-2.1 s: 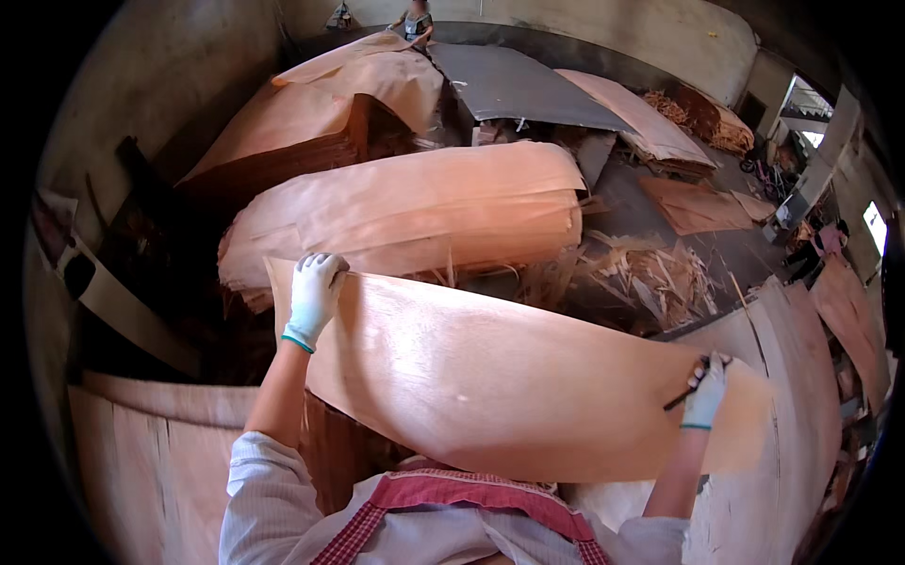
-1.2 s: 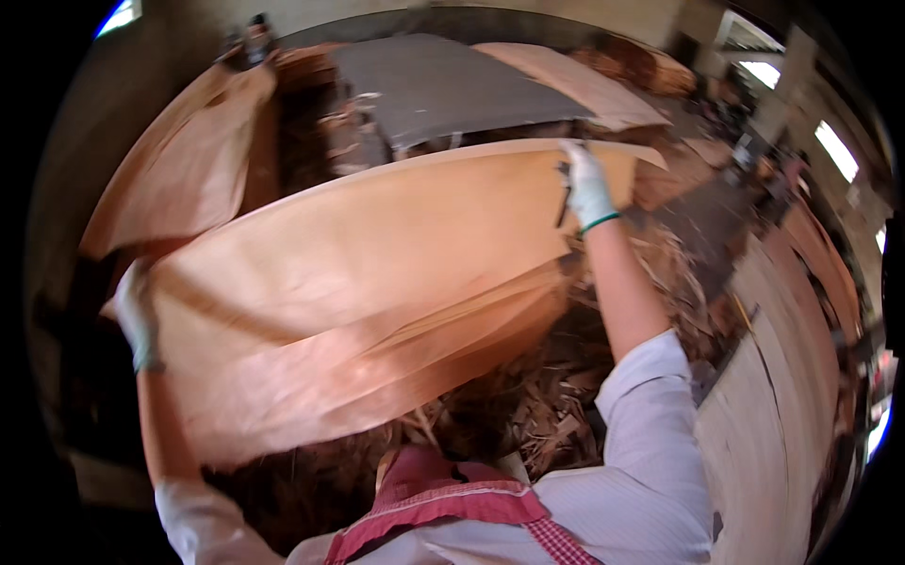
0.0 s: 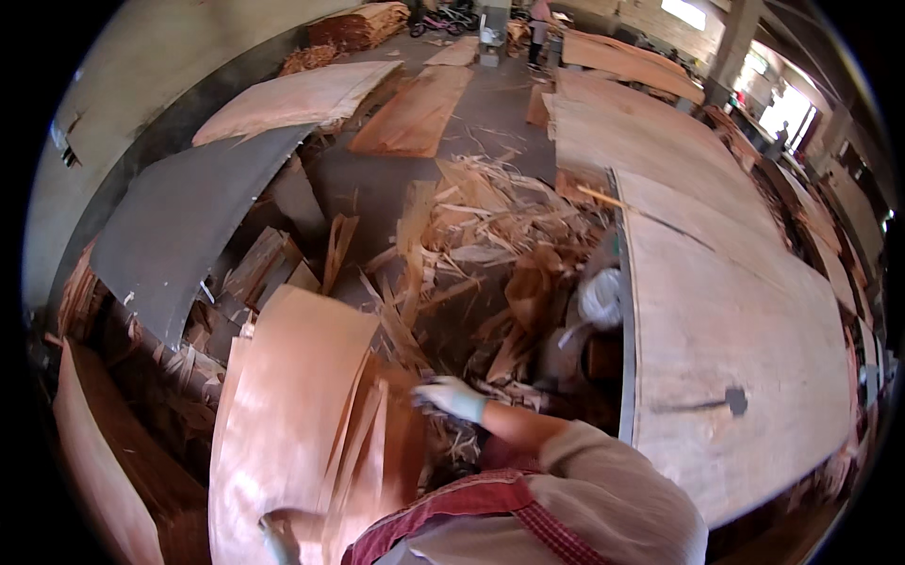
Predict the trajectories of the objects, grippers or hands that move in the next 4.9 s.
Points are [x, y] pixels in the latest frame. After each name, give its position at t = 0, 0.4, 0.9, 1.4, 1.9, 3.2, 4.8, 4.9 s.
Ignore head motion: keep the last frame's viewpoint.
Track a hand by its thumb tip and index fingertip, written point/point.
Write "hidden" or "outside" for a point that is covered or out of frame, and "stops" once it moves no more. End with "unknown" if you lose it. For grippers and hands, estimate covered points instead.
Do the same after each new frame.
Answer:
short wide veneer sheet: [283, 424] [252, 447] stops
small dark knife: [421, 401] [594, 281] [574, 225] [555, 178] [472, 96] [402, 122] hidden hidden
long thin bamboo stick: [686, 236] [686, 236] [686, 236] [624, 156] [461, 81] [377, 100] hidden hidden
long pinkish veneer sheet with knots: [421, 110] [421, 110] [421, 110] [421, 110] [421, 110] [421, 110] [388, 80] [388, 67]
left hand: [286, 524]/[265, 510] [336, 318]/[325, 299] [430, 171]/[429, 166] [514, 139]/[512, 137] [399, 127]/[395, 128] [357, 120]/[355, 125] [386, 118]/[388, 125] [388, 100]/[390, 104]
right hand: [418, 388]/[412, 393] [593, 241]/[589, 248] [608, 202]/[601, 205] [576, 150]/[570, 153] [477, 82]/[480, 85] [398, 122]/[401, 125] [359, 110]/[360, 113] [365, 90]/[368, 94]

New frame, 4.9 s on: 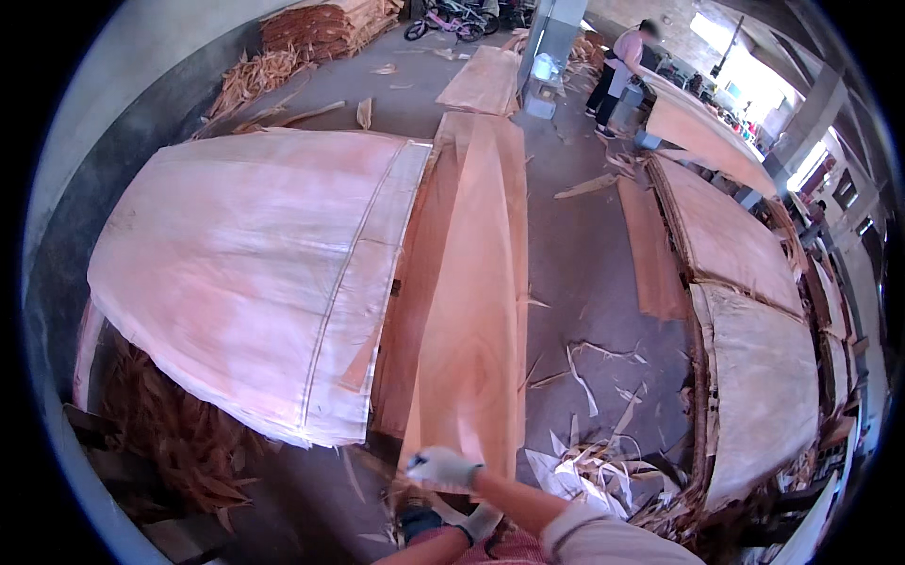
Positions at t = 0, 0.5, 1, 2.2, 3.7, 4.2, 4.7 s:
long pinkish veneer sheet with knots: [471, 304] [534, 360] [659, 493] hidden hidden hidden hidden
left hand: [508, 497]/[515, 507] outside [475, 551]/[469, 556] outside unknown
right hand: [428, 462]/[434, 458] [588, 451]/[593, 449] outside unknown

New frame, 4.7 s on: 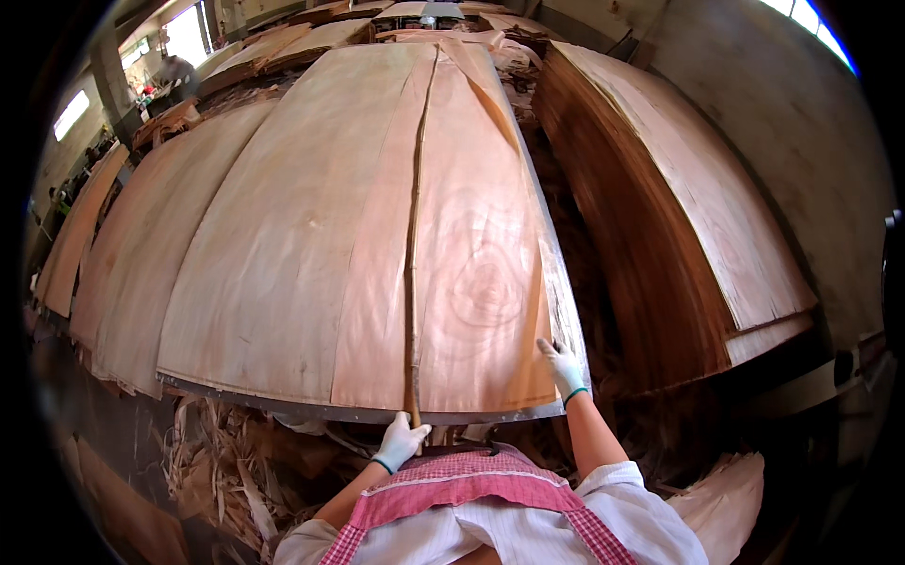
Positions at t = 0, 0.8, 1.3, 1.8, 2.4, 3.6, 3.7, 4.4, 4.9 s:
small dark knife: hidden hidden hidden [521, 405] [504, 360] [551, 398] [555, 395] [548, 360] [578, 389]
long thin bamboo stick: [414, 212] [302, 236] [273, 249] [288, 247] [276, 259] [283, 248] stops
long pinkish veneer sheet with knots: [460, 226] [441, 232] [434, 237] [432, 233] [433, 226] [452, 227] [455, 224] [453, 215] [459, 231]
left hand: [425, 426]/[410, 425] [308, 397]/[300, 393] [304, 395]/[288, 382] [318, 388]/[304, 368] [280, 423]/[270, 415] [385, 385]/[381, 394] [390, 382]/[386, 389] [383, 350]/[381, 355] [369, 348]/[370, 350]
right hand: [536, 343]/[539, 348] [560, 356]/[548, 360] [509, 349]/[507, 359] [500, 352]/[503, 361] [493, 363]/[503, 358] [542, 398]/[546, 388] [546, 397]/[550, 386] [536, 365]/[536, 357] [588, 368]/[570, 379]

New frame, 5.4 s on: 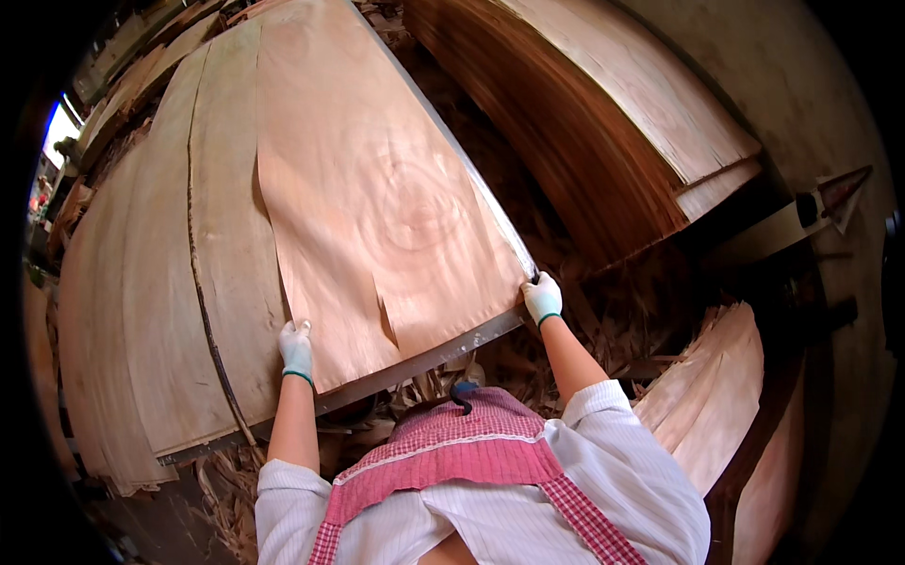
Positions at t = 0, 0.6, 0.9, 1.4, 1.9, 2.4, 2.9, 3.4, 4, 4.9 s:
small dark knife: [534, 280] [532, 278] [536, 279] [531, 282] [540, 283] [581, 234] [566, 127] [531, 1] [350, 114] [296, 320]
long pinkish veneer sheet with knots: [368, 162] [350, 171] [359, 197] [362, 197] [356, 184] [395, 250] stops
left hand: [307, 321]/[309, 320] [304, 325]/[304, 325] [307, 333]/[298, 332] [305, 338]/[293, 334] [309, 344]/[291, 339] [304, 341]/[298, 341] [436, 207]/[421, 199] [424, 136]/[414, 134] [396, 160]/[387, 167] [333, 385]/[333, 404]
right hand: [527, 284]/[536, 282] [525, 278]/[534, 273] [524, 282]/[532, 283] [522, 283]/[525, 280] [528, 287]/[531, 284] [574, 232]/[570, 247] [729, 86]/[723, 86] [537, 1]/[517, 23] [356, 107]/[352, 108] [295, 306]/[292, 303]

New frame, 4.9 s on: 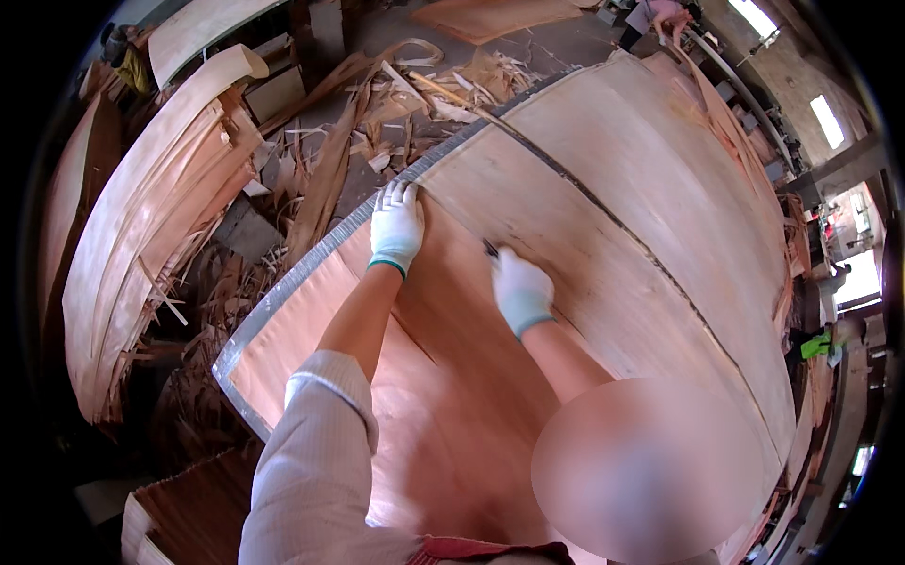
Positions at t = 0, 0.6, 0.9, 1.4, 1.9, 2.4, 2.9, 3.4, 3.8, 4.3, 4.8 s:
small dark knife: [491, 250] [532, 299] [556, 323] [672, 452] [694, 495] outside outside outside outside outside outside
long pinkish veneer sheet with knots: [474, 410] [474, 410] [474, 410] [474, 410] [474, 410] [474, 410] [474, 410] [474, 410] [474, 410] [474, 410] [670, 564]
left hand: [419, 201]/[413, 182] [408, 201]/[403, 181] [526, 314]/[534, 284] [616, 411]/[634, 393] [679, 486]/[690, 474] [685, 506]/[696, 493] outside outside outside outside/[656, 561] [643, 561]/[652, 553]
right hand: [499, 263]/[508, 267] [533, 306]/[541, 306] [576, 342]/[577, 341] [670, 453]/[669, 452] [696, 505]/[695, 502] outside outside outside outside outside outside

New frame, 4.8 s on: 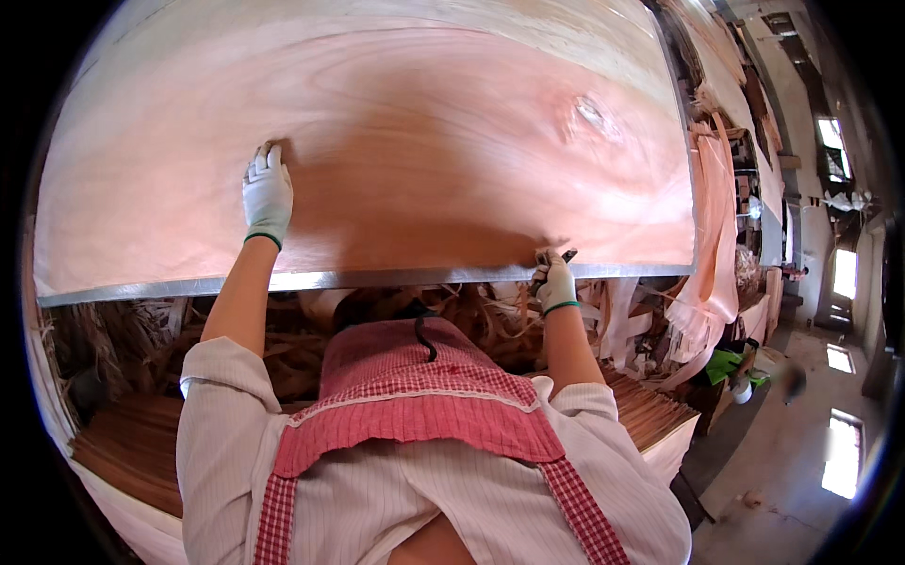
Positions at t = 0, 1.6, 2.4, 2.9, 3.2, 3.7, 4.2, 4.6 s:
small dark knife: [557, 264] [619, 211] [608, 197] [529, 178] [463, 167] [335, 158] [251, 231] [78, 238]
long pinkish veneer sheet with knots: [396, 148] [355, 102] [246, 78] [242, 79] [231, 104] [210, 131] stops
left hand: [282, 166]/[276, 146] [304, 152]/[301, 148] [155, 172]/[141, 177] [152, 185]/[136, 192] [166, 220]/[144, 241] [180, 228]/[164, 219] [85, 252]/[76, 253] [56, 281]/[51, 278]
right hand: [553, 247]/[548, 252] [635, 178]/[625, 187] [615, 169]/[606, 176] [607, 169]/[594, 177] [605, 168]/[593, 177] [345, 167]/[348, 161] [248, 230]/[237, 217] [80, 240]/[81, 233]

